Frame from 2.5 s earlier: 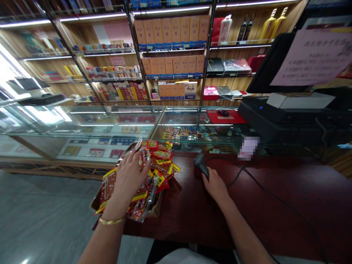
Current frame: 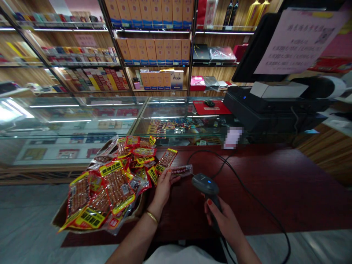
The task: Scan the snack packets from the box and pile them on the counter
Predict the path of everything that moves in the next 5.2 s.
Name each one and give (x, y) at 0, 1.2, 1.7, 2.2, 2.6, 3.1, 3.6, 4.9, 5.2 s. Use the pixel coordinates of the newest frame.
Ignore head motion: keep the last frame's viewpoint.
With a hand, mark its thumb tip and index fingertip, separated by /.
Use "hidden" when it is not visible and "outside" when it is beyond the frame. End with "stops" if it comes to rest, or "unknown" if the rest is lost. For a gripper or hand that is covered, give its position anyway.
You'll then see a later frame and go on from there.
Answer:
gray corded barcode scanner: (209, 193) (225, 194) (231, 196) (213, 190) (212, 191) (208, 194) (210, 195) (244, 199) (219, 193)
narrow clear snack packet: (181, 172) (200, 171) (275, 185) stops
yellow-ended snack stick packet: (166, 161) (166, 161) (166, 161) (171, 160) (181, 169) (180, 174) (180, 174) (259, 175) (259, 175)
yellow-ended snack stick packet: (154, 175) (154, 175) (154, 175) (154, 175) (154, 175) (154, 175) (154, 175) (154, 175) (169, 188)
left hand: (171, 170)/(174, 169) (194, 171)/(196, 170) (196, 169)/(197, 162) (169, 169)/(165, 157) (181, 173)/(180, 168) (178, 178)/(178, 170) (177, 179)/(178, 170) (229, 181)/(238, 174) (173, 195)/(170, 180)
right hand: (208, 199)/(207, 209) (219, 200)/(214, 206) (225, 202)/(220, 211) (211, 195)/(208, 205) (211, 196)/(208, 204) (208, 201)/(207, 211) (209, 201)/(208, 213) (235, 206)/(228, 214) (218, 200)/(214, 209)

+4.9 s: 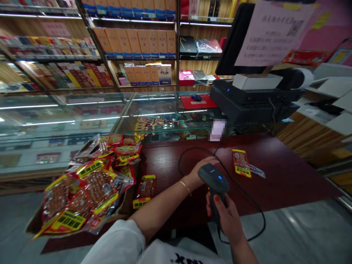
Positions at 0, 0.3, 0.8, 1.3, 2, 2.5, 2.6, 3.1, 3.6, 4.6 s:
gray corded barcode scanner: (216, 186) (200, 183) (195, 185) (195, 189) (198, 187) (195, 186) (195, 185) (194, 182) (193, 182) (215, 186)
yellow-ended snack stick packet: (145, 191) (149, 184) (157, 180) (165, 176) (170, 175) (170, 173) (167, 172) (165, 167) (165, 167) (224, 157)
left hand: (213, 171)/(221, 164) (159, 190)/(155, 176) (156, 189)/(161, 173) (164, 175)/(165, 168) (161, 178)/(166, 175) (168, 171)/(161, 165) (166, 169)/(159, 163) (159, 165)/(163, 159) (158, 164)/(162, 159) unknown
right hand: (213, 194)/(209, 202) (199, 190)/(197, 199) (194, 193)/(192, 201) (192, 199)/(193, 206) (196, 194)/(196, 201) (193, 193)/(194, 201) (194, 193)/(194, 200) (194, 187)/(189, 191) (193, 189)/(189, 191) (215, 194)/(208, 199)

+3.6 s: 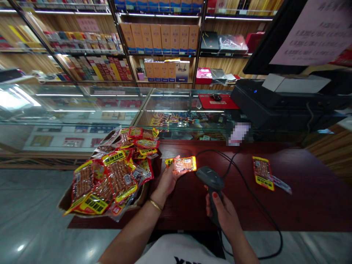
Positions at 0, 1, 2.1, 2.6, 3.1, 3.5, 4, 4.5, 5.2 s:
gray corded barcode scanner: (212, 185) (237, 194) (218, 186) (216, 188) (209, 189) (205, 191) (207, 192) (237, 197) (212, 188)
yellow-ended snack stick packet: (181, 165) (244, 164) stops
small red snack packet: (147, 144) (147, 144) (177, 152) (186, 164) (177, 160) (177, 160) (177, 160) (232, 158) (247, 156)
right hand: (213, 192)/(206, 193) (239, 202)/(228, 206) (219, 194)/(211, 198) (216, 195)/(211, 203) (209, 196)/(206, 206) (206, 198)/(203, 209) (208, 198)/(205, 209) (237, 204)/(227, 211) (213, 196)/(206, 203)

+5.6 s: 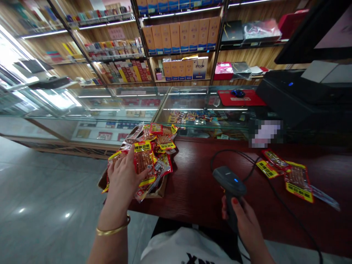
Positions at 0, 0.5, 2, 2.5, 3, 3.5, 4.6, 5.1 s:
gray corded barcode scanner: (230, 189) (237, 193) (230, 201) (231, 197) (247, 205) (263, 205) (243, 204) (243, 201)
yellow-ended snack stick packet: (144, 161) (203, 172) (206, 167) (204, 166) (270, 164) (287, 171) (294, 176) (294, 176)
left hand: (146, 167)/(134, 146) (199, 166)/(200, 161) (201, 164)/(202, 161) (201, 163)/(200, 158) (267, 167)/(268, 156) (272, 174)/(280, 172) (193, 197)/(202, 197) (188, 211)/(199, 209)
right hand: (231, 198)/(225, 203) (237, 201)/(229, 208) (230, 209)/(232, 221) (236, 207)/(231, 213) (256, 218)/(240, 214) (273, 219)/(249, 207) (236, 208)/(231, 201) (236, 207)/(231, 195)

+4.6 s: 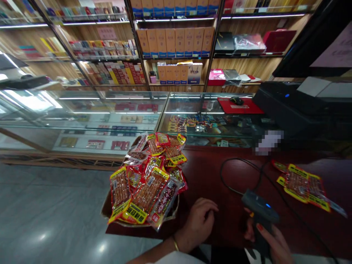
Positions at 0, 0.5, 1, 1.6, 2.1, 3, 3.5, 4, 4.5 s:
gray corded barcode scanner: (261, 216) (262, 214) (263, 216) (261, 214) (263, 215) (272, 238) (263, 230) (278, 223) (287, 230)
yellow-ended snack stick packet: (149, 191) (149, 191) (154, 185) (207, 209) (214, 186) (221, 198) (222, 197) (232, 192) (292, 190)
left hand: (210, 214)/(220, 213) (213, 234)/(226, 231) (155, 191)/(142, 180) (205, 215)/(205, 196) (219, 193)/(210, 173) (224, 207)/(225, 187) (223, 207)/(225, 191) (233, 193)/(232, 179) (269, 193)/(267, 182)
right hand: (256, 222)/(247, 213) (258, 222)/(246, 207) (261, 229)/(247, 213) (261, 228)/(248, 214) (262, 225)/(252, 217) (270, 256)/(271, 263) (263, 247)/(264, 252) (279, 239)/(268, 236) (286, 240)/(270, 231)

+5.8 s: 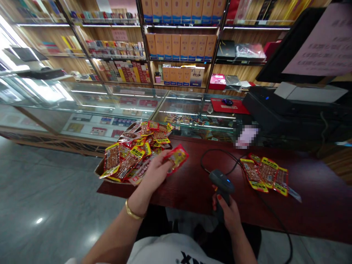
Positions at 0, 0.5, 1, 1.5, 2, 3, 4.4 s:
gray corded barcode scanner: (222, 188) (218, 188) (206, 191) (208, 191) (212, 194) (219, 198) (212, 196)
small red snack packet: (177, 158) (184, 162) (183, 162) (182, 161) (194, 165) (244, 174) (244, 174)
yellow-ended snack stick packet: (129, 162) (129, 162) (129, 162) (129, 162) (129, 162) (132, 161) (182, 162)
left hand: (171, 162)/(174, 154) (186, 166)/(182, 162) (185, 165)/(185, 160) (183, 164)/(182, 161) (196, 164)/(196, 161) (134, 169)/(127, 159) (183, 170)/(187, 164)
right hand: (218, 195)/(213, 189) (214, 196)/(210, 192) (203, 199)/(201, 201) (205, 200)/(203, 198) (210, 201)/(208, 203) (213, 205)/(211, 209) (207, 206)/(208, 213)

